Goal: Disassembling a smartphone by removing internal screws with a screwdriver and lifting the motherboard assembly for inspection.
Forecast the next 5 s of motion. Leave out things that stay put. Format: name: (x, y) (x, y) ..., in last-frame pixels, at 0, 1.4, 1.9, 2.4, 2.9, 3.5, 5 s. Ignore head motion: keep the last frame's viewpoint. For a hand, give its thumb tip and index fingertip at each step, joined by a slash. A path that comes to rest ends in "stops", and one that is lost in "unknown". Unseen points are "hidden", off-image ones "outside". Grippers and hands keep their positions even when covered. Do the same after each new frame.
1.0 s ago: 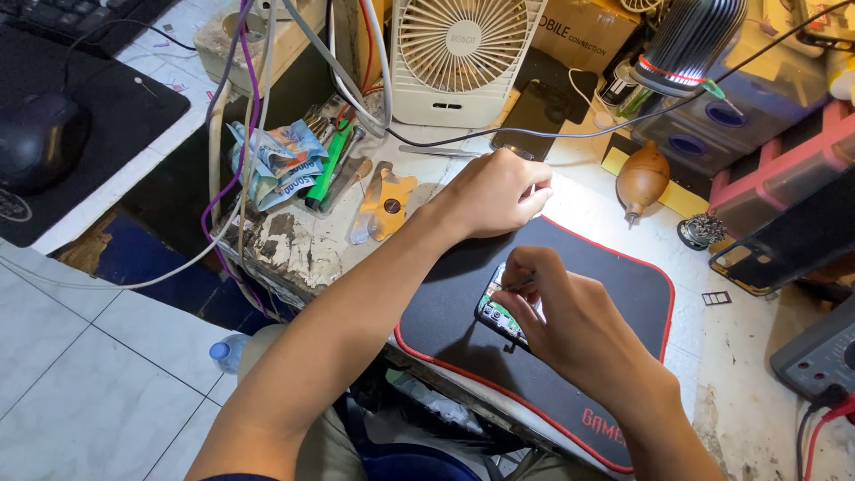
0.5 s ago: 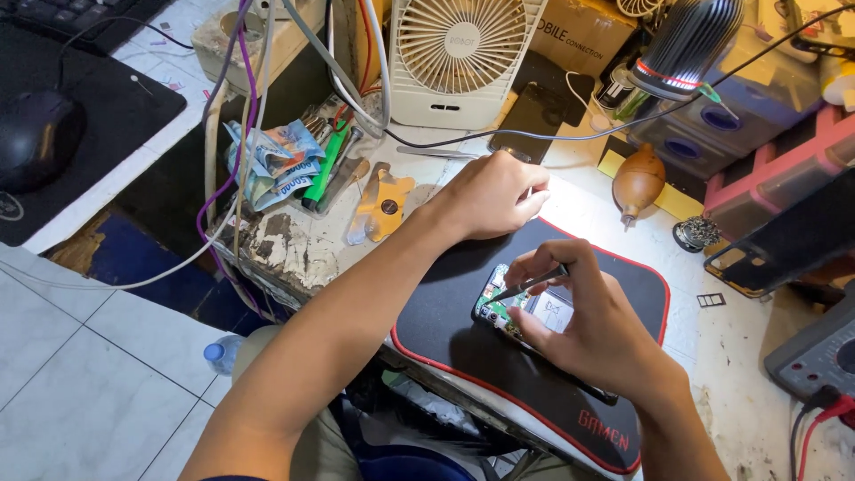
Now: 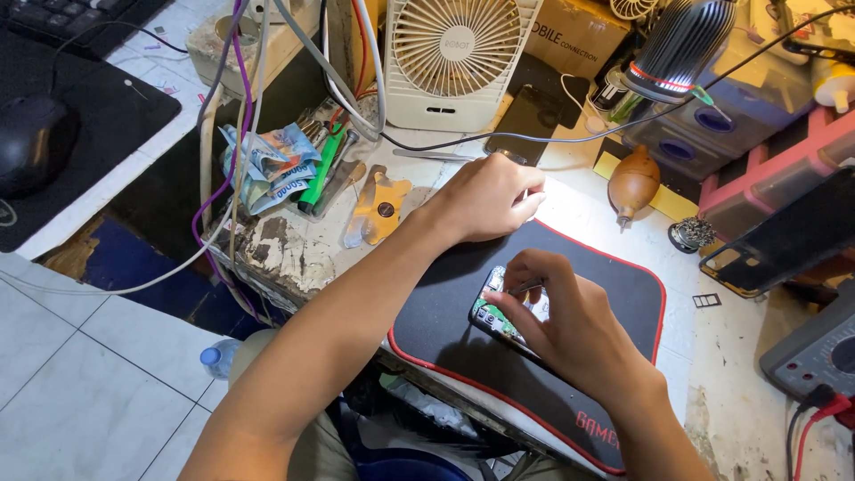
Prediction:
small black precision screwdriver: (528, 285) (537, 282) (582, 267) (672, 245) (657, 251) hidden (613, 294)
left hand: (536, 195)/(511, 206) (538, 196)/(516, 208) (551, 186)/(517, 199) (565, 259)/(570, 251) (525, 225)/(530, 231) (525, 191)/(529, 200) (526, 167)/(530, 174)
right hand: (493, 306)/(518, 272) (499, 311)/(528, 264) (546, 283)/(585, 233) (620, 240)/(688, 217) (623, 260)/(659, 216) (659, 281)/(654, 192) (289, 456)/(263, 387)

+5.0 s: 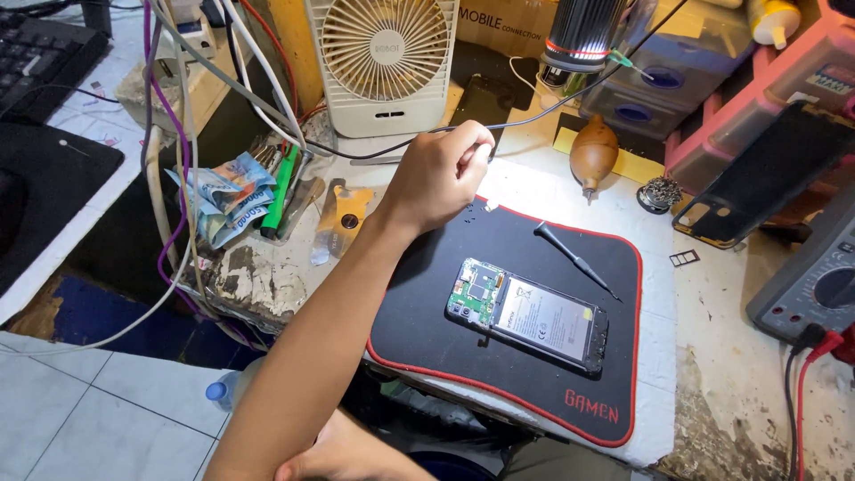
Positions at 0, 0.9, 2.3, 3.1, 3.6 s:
left hand: (477, 152)/(482, 158) (477, 161)/(481, 168) (464, 159)/(468, 166) (469, 152)/(473, 164) (479, 161)/(472, 172)
right hand: (282, 471)/(256, 410) (284, 469)/(256, 422) (284, 473)/(258, 426) (293, 472)/(268, 433) unknown

